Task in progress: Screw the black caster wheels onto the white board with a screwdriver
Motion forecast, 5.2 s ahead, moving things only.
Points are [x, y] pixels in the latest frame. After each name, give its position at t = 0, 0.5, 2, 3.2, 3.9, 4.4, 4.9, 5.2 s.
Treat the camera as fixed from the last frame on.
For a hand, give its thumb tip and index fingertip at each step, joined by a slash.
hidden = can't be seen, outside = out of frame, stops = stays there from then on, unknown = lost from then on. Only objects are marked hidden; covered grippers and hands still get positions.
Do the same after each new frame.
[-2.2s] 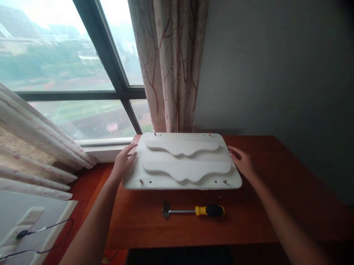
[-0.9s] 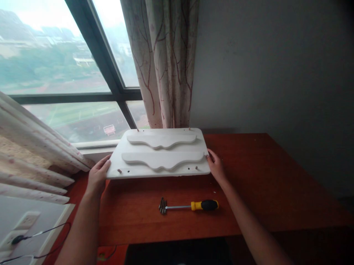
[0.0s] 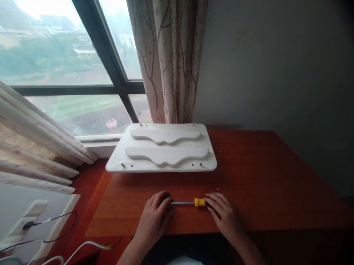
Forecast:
yellow and black screwdriver: [197, 202] [196, 201] [159, 182] stops
left hand: [169, 209]/[172, 200] [167, 203]/[170, 198] [154, 194]/[156, 189] [182, 198]/[181, 205] stops
right hand: [211, 207]/[202, 199] [210, 205]/[201, 199] [189, 190]/[185, 182] [188, 196]/[188, 204] stops

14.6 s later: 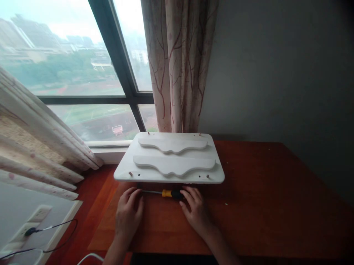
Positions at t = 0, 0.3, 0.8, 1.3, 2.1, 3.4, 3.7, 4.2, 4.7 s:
white rectangular board: [171, 157] [171, 157] [171, 157] [171, 157] [171, 157] [171, 157] [171, 157] [173, 157] [181, 165]
white scalloped trim piece: [173, 144] [173, 144] [173, 144] [173, 144] [173, 144] [173, 144] [173, 144] [174, 145] [182, 151]
white scalloped trim piece: [174, 164] [174, 164] [174, 164] [174, 164] [174, 164] [174, 164] [174, 164] [176, 164] [185, 173]
yellow and black screwdriver: [165, 194] [165, 193] [166, 194] [194, 205] [213, 216] [211, 220] stops
left hand: [141, 198]/[141, 191] [139, 196]/[139, 190] [139, 195]/[141, 191] [164, 207]/[167, 204] [180, 219]/[184, 215] [173, 219]/[177, 212] [134, 183]/[133, 176] [134, 174]/[134, 171] [142, 186]/[143, 182]
right hand: [185, 202]/[180, 192] [177, 202]/[172, 191] [177, 199]/[170, 192] [207, 209]/[198, 202] [225, 219]/[217, 210] [220, 208]/[215, 204] [209, 179]/[207, 175] [209, 175]/[207, 177] [223, 185]/[220, 187]

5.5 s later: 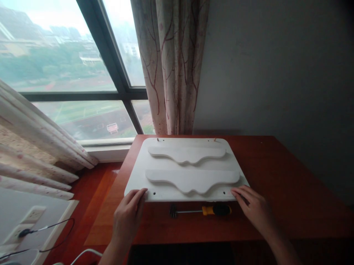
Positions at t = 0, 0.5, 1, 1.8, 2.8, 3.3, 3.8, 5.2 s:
white scalloped trim piece: [186, 154] [186, 154] [187, 154] [186, 155] [187, 147] [187, 144] [186, 134] [186, 136]
left hand: [145, 197]/[147, 191] [146, 198]/[147, 192] [142, 193]/[147, 185] [156, 157]/[155, 150] [154, 150]/[156, 144] [154, 148]/[157, 141] [156, 136]/[157, 132] [156, 137]/[157, 133]
right hand: [234, 193]/[230, 193] [234, 193]/[230, 193] [240, 190]/[231, 186] [219, 156]/[216, 150] [219, 149]/[215, 145] [219, 148]/[214, 143] [219, 136]/[215, 132] [218, 136]/[214, 132]

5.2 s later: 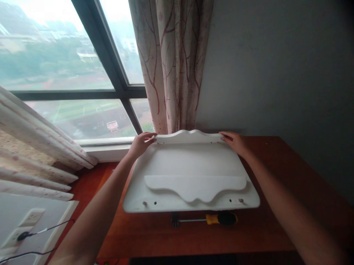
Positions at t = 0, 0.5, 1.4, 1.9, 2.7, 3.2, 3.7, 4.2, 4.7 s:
white scalloped trim piece: [196, 186] [196, 186] [196, 186] [196, 186] [196, 181] [195, 170] [195, 173] [194, 185] [193, 188]
left hand: [156, 139]/[158, 135] [157, 140]/[157, 137] [157, 141]/[157, 137] [150, 152]/[151, 146] [150, 184]/[151, 176] [151, 177]/[153, 170] [151, 176]/[152, 170] [146, 188]/[148, 182] [144, 194]/[145, 186]
right hand: [222, 137]/[218, 133] [220, 139]/[218, 135] [220, 141]/[217, 136] [232, 156]/[229, 148] [241, 180]/[238, 172] [239, 171]/[233, 168] [239, 173]/[233, 170] [240, 183]/[235, 181] [240, 186]/[236, 184]

